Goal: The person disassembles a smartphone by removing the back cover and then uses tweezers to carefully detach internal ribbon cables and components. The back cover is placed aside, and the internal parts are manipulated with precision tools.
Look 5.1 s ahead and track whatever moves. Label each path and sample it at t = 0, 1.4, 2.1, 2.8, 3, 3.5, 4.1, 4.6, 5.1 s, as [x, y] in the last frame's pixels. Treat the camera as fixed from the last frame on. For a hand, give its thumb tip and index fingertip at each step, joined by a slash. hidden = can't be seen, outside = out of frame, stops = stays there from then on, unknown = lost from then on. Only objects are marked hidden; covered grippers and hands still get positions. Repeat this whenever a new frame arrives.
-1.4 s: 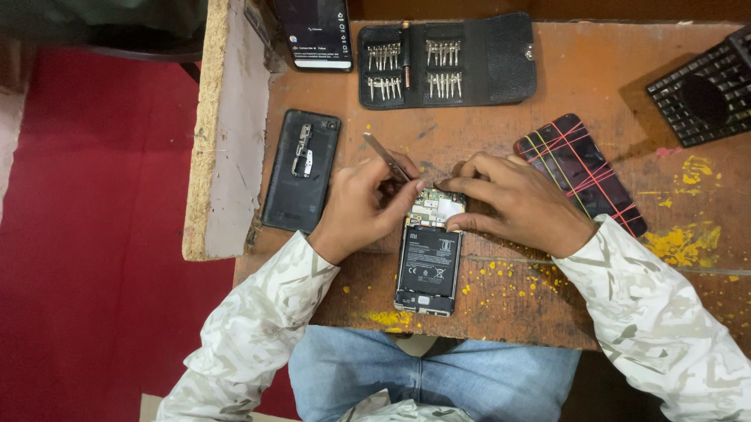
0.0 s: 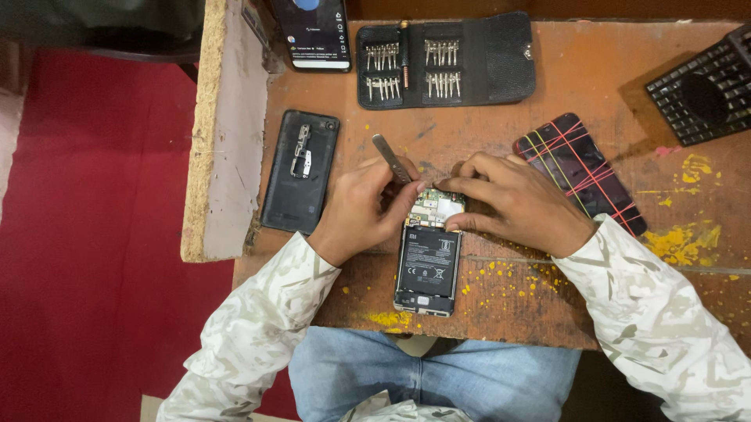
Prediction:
metal tweezers: [393, 162] [394, 164] [395, 164] [391, 161] [396, 165] [396, 166] [377, 152] [379, 156] [389, 158]
right hand: [454, 231]/[444, 187] [454, 230]/[445, 186] [453, 230]/[445, 186] [453, 230]/[444, 187] [454, 230]/[444, 186] [454, 229]/[444, 185] [439, 217]/[433, 179] [439, 205]/[430, 184] [440, 205]/[430, 182]

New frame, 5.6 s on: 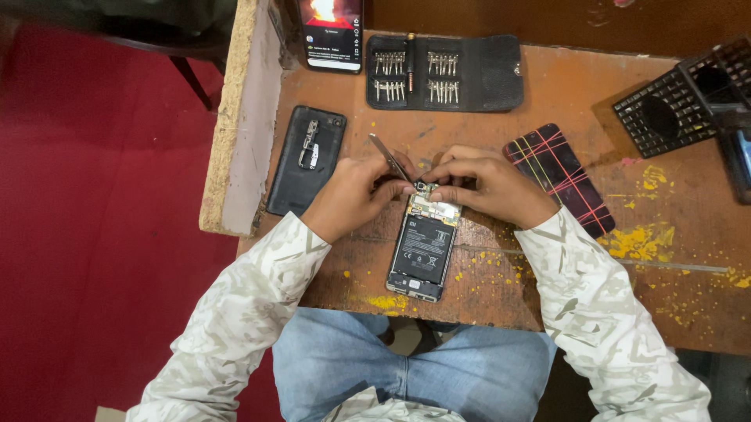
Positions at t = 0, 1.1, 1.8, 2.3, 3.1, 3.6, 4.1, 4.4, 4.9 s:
metal tweezers: [392, 161] [383, 157] [397, 171] [420, 178] [440, 178] [440, 179] [438, 178] [429, 155] [417, 156]
left hand: [408, 187]/[407, 173] [408, 182]/[401, 172] [410, 192]/[400, 185] [416, 196]/[411, 181] [449, 198]/[466, 175] [436, 183]/[449, 194] [435, 186]/[449, 190] [421, 151]/[441, 158] [425, 136]/[439, 130]
right hand: [434, 200]/[427, 180] [433, 201]/[426, 181] [432, 201]/[426, 181] [431, 199]/[422, 164] [427, 200]/[425, 179] [428, 207]/[436, 189] [430, 206]/[434, 189] [426, 182]/[429, 165] [422, 177]/[420, 154]

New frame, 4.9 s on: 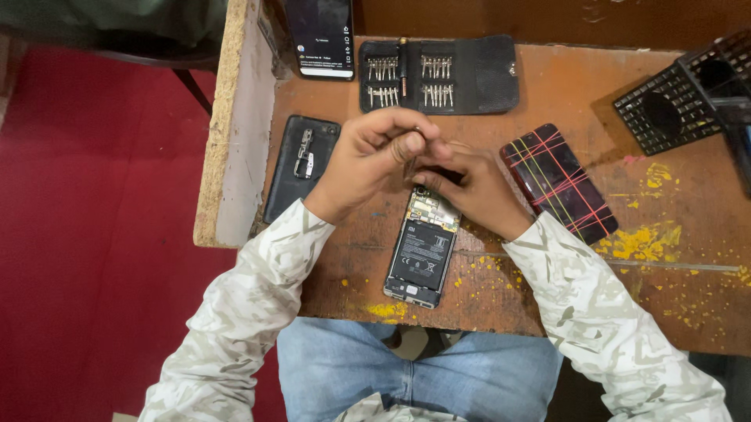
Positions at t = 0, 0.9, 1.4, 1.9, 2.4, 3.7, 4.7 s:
metal tweezers: [411, 162] [415, 145] [414, 146] [408, 155] [405, 162] hidden hidden
left hand: [418, 142]/[432, 135] [420, 156]/[421, 142] [422, 161]/[420, 148] [418, 170]/[417, 160] [412, 175]/[418, 168] [442, 185]/[435, 223] [422, 200]/[429, 190]
right hand: [420, 182]/[417, 158] [424, 184]/[421, 167] [423, 184]/[422, 168] [421, 185]/[421, 171] [418, 187]/[418, 173] [427, 201]/[424, 193] [439, 197]/[436, 185]

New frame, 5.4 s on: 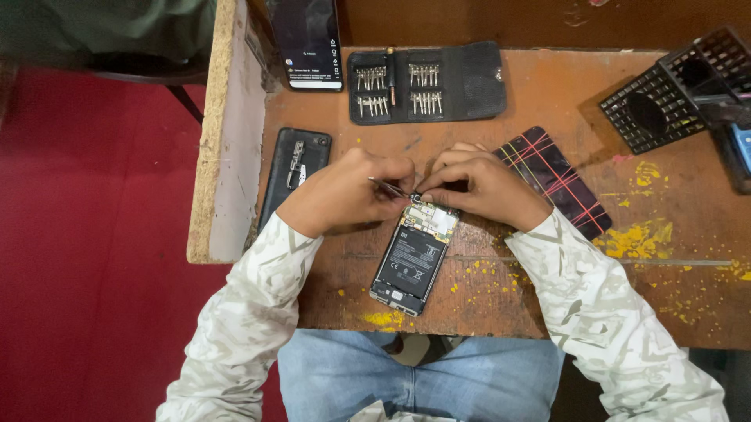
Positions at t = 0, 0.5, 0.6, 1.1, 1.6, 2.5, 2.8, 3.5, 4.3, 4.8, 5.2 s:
metal tweezers: [391, 188] [398, 186] [407, 192] [399, 185] [390, 191] [403, 190] [424, 193] [398, 184] [401, 201] [393, 198] [382, 203]
right hand: [429, 204]/[423, 191] [431, 204]/[425, 193] [431, 203]/[426, 192] [430, 203]/[425, 192] [430, 205]/[423, 193] [435, 208]/[434, 197] stops

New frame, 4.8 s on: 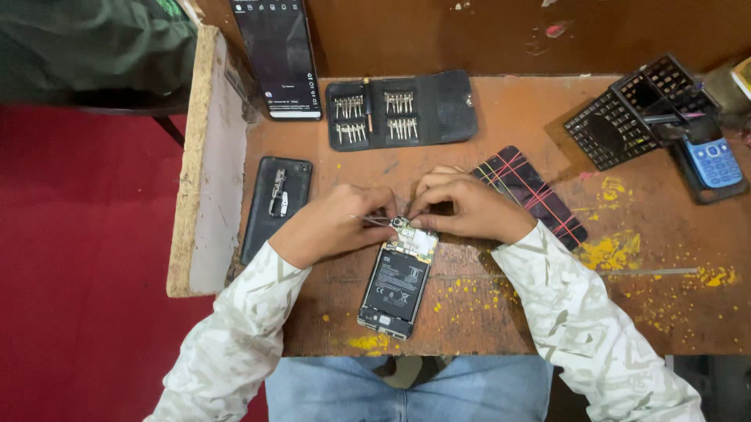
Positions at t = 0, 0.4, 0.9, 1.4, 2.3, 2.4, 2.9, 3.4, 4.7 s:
metal tweezers: [374, 219] [363, 225] [366, 215] [366, 220] [371, 215] [371, 215] [367, 217] [371, 226] [370, 238]
left hand: [392, 236]/[389, 217] [384, 236]/[387, 219] [388, 234]/[381, 217] [388, 239]/[379, 222] [389, 236]/[393, 223] [391, 234]/[393, 221] [383, 234]/[384, 220] [383, 238]/[382, 224] [383, 253]/[372, 237]
right hand: [418, 231]/[416, 221] [420, 231]/[415, 220] [420, 231]/[417, 220] [419, 233]/[415, 222] [419, 232]/[415, 222] [418, 233]/[415, 222] [419, 233]/[413, 221] [420, 235]/[412, 223] [433, 259]/[421, 229]

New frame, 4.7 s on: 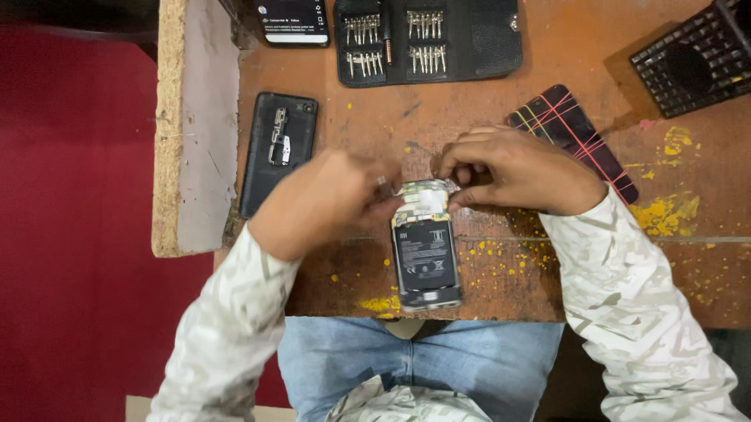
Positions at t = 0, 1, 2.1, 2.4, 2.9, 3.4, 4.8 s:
metal tweezers: [385, 188] [409, 284] [353, 160] [359, 191] stops
opened smartphone with exposed battery: [425, 245] [465, 235] stops
left hand: [398, 206]/[387, 187] [411, 280]/[420, 264] [397, 195]/[399, 180] [394, 215]/[398, 200] stops
right hand: [454, 212]/[442, 179] [464, 250]/[416, 205] [458, 243]/[460, 201] [459, 241]/[464, 205] stops

